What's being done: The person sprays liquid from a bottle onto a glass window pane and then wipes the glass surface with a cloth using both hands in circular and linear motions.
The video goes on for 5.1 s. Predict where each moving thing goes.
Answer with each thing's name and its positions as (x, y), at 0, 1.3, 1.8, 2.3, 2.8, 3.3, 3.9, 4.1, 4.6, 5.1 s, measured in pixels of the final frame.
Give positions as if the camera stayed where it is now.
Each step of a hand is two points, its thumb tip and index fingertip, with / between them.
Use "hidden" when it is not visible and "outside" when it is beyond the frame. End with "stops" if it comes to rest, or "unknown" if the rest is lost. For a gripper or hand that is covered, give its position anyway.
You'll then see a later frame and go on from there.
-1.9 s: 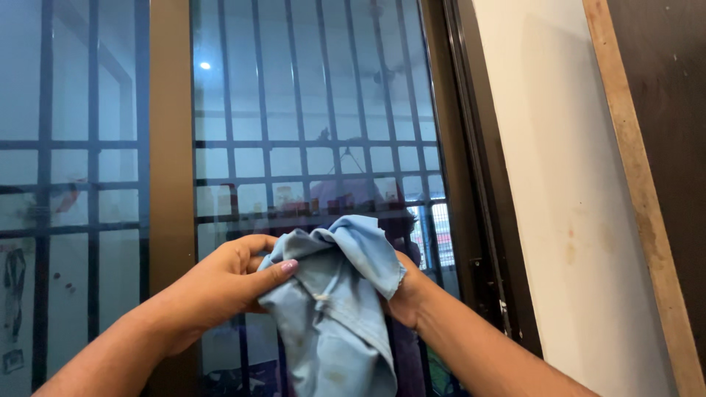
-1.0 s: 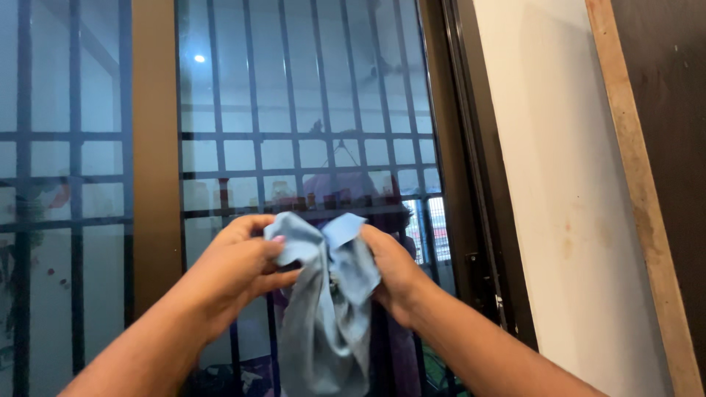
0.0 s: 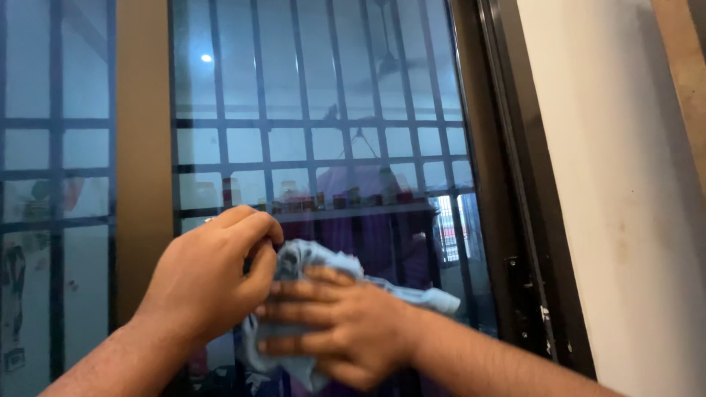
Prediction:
light blue cloth: (314, 303) (297, 204) (283, 264) (266, 326) (287, 158) (280, 349) (257, 172) (259, 183) (264, 329) (256, 159)
left hand: (271, 245)/(274, 237) (243, 234)/(243, 211) (241, 239)/(240, 211) (240, 251)/(242, 219) (242, 259)/(243, 224) (248, 259)/(250, 234) (243, 260)/(238, 219) (242, 259)/(238, 218) (250, 281)/(244, 250) (260, 270)/(237, 199)
right hand: (321, 368)/(266, 352) (277, 254)/(239, 223) (268, 327)/(230, 296) (269, 392)/(224, 382) (267, 202)/(228, 164) outside (228, 230)/(199, 187) (226, 243)/(195, 200) outside/(203, 393) (226, 213)/(201, 173)

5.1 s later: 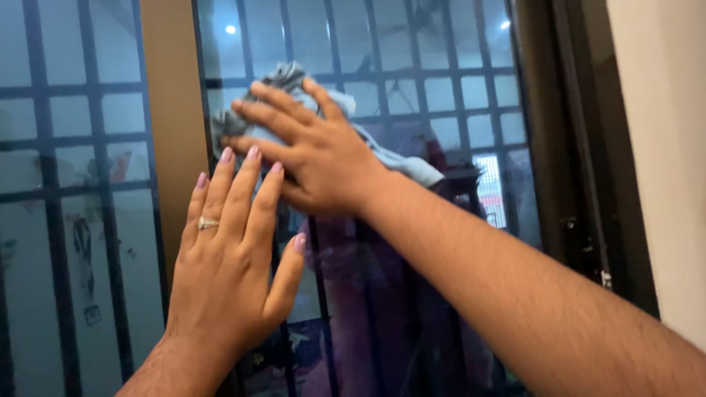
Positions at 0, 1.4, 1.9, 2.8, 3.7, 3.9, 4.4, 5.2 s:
light blue cloth: (289, 124) (323, 187) outside (309, 332) (321, 305) (318, 349) outside (394, 350)
left hand: (299, 240)/(273, 165) (307, 250)/(280, 183) outside/(311, 325) outside/(307, 345) outside outside outside outside
right hand: (261, 181)/(234, 141) (282, 249)/(260, 197) outside outside/(238, 347) (291, 363)/(265, 316) outside/(259, 362) outside outside/(338, 361)

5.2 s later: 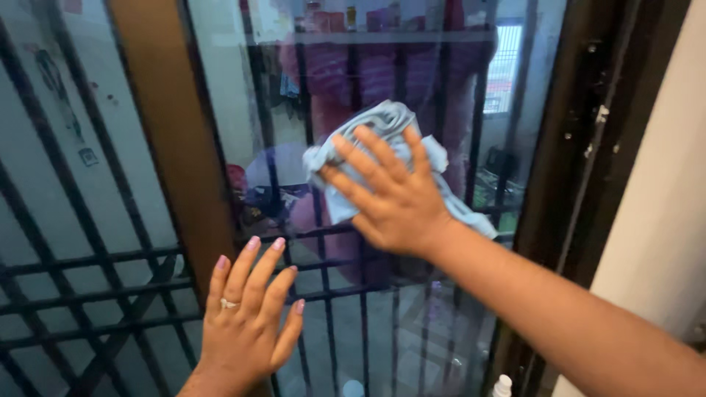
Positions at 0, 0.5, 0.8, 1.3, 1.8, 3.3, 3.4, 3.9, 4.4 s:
light blue cloth: (377, 165) (360, 225) (401, 134) (428, 74) hidden outside outside outside outside
left hand: (297, 301)/(290, 267) (335, 269)/(336, 234) (380, 139)/(385, 86) (389, 41)/outside (371, 15)/outside outside outside outside outside
right hand: (352, 206)/(323, 168) (359, 272)/(334, 256) (386, 197)/(360, 163) (388, 136)/(367, 88) unknown

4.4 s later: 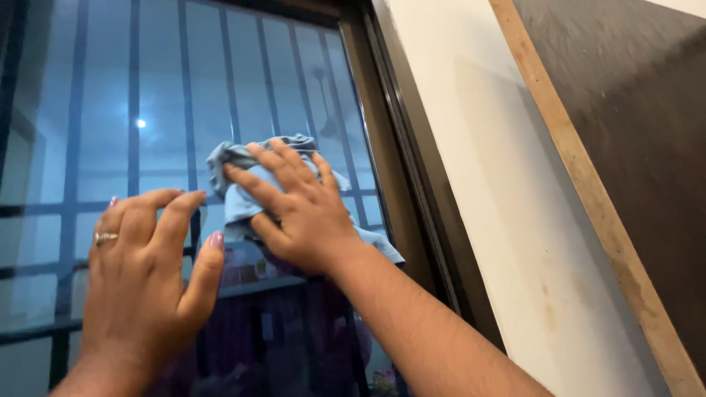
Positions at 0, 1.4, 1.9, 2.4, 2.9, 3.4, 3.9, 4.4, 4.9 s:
light blue cloth: (281, 193) (284, 149) (236, 186) (344, 195) (370, 311) (350, 204) (379, 232) (393, 288) (393, 292)
left hand: (214, 239)/(196, 196) (179, 230)/(153, 185) (199, 239)/(176, 189) (233, 258)/(213, 210) (294, 280)/(278, 233) (298, 286)/(280, 243) (297, 286)/(278, 245) (298, 292)/(280, 251) outside/(354, 329)
right hand: (253, 221)/(229, 171) (246, 163)/(225, 122) (205, 217)/(184, 168) (318, 206)/(313, 163) (343, 331)/(334, 275) (335, 228)/(328, 183) (360, 241)/(350, 203) (376, 312)/(363, 265) (377, 322)/(365, 274)

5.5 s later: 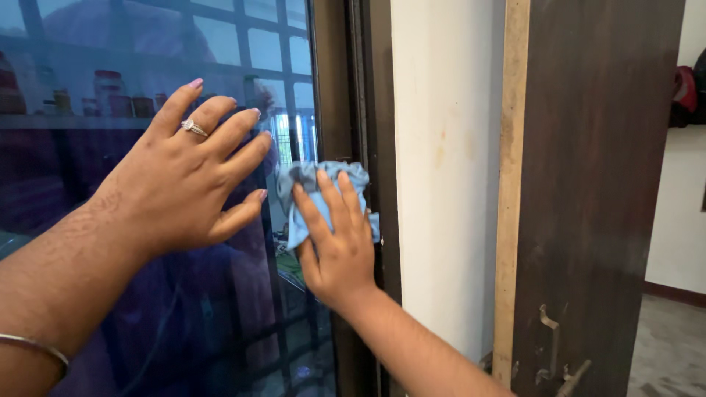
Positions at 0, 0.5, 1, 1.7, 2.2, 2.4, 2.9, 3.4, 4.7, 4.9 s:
light blue cloth: (323, 202) (323, 218) (311, 264) (253, 260) (135, 188) (96, 97) (49, 67) (0, 138) outside outside
left hand: (261, 195)/(258, 132) (264, 198)/(257, 136) (264, 209)/(256, 147) (253, 226)/(249, 162) (197, 217)/(183, 144) (166, 137)/(157, 59) (130, 101)/(113, 18) (70, 180)/(36, 98) (14, 92)/outside outside
right hand: (307, 234)/(298, 189) (321, 242)/(299, 207) (316, 283)/(290, 264) (234, 294)/(196, 278) (143, 255)/(88, 224) (111, 175)/(57, 132) (68, 155)/(6, 103) (29, 240)/outside outside outside

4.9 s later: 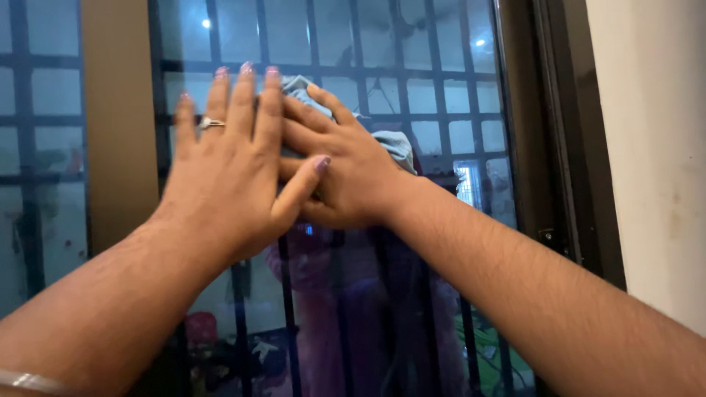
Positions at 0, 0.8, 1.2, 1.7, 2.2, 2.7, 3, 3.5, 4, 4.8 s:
light blue cloth: (314, 132) (307, 106) (329, 193) (298, 77) (272, 127) (289, 180) (275, 88) (286, 105) (324, 199) (317, 109)
left hand: (313, 170)/(283, 87) (232, 152)/(228, 103) (234, 150)/(235, 142) (257, 148)/(234, 104) (262, 147)/(236, 99) (265, 151)/(238, 122) (266, 155)/(237, 94) (261, 152)/(229, 94) (260, 156)/(231, 139) (265, 157)/(243, 102)
right hand: (282, 191)/(246, 149) (277, 138)/(245, 88) (301, 230)/(262, 194) (262, 116)/(234, 56) (218, 191)/(189, 129) (241, 244)/(207, 196) (228, 147)/(208, 100) (246, 149)/(225, 100) (302, 247)/(264, 212) (282, 152)/(254, 100)

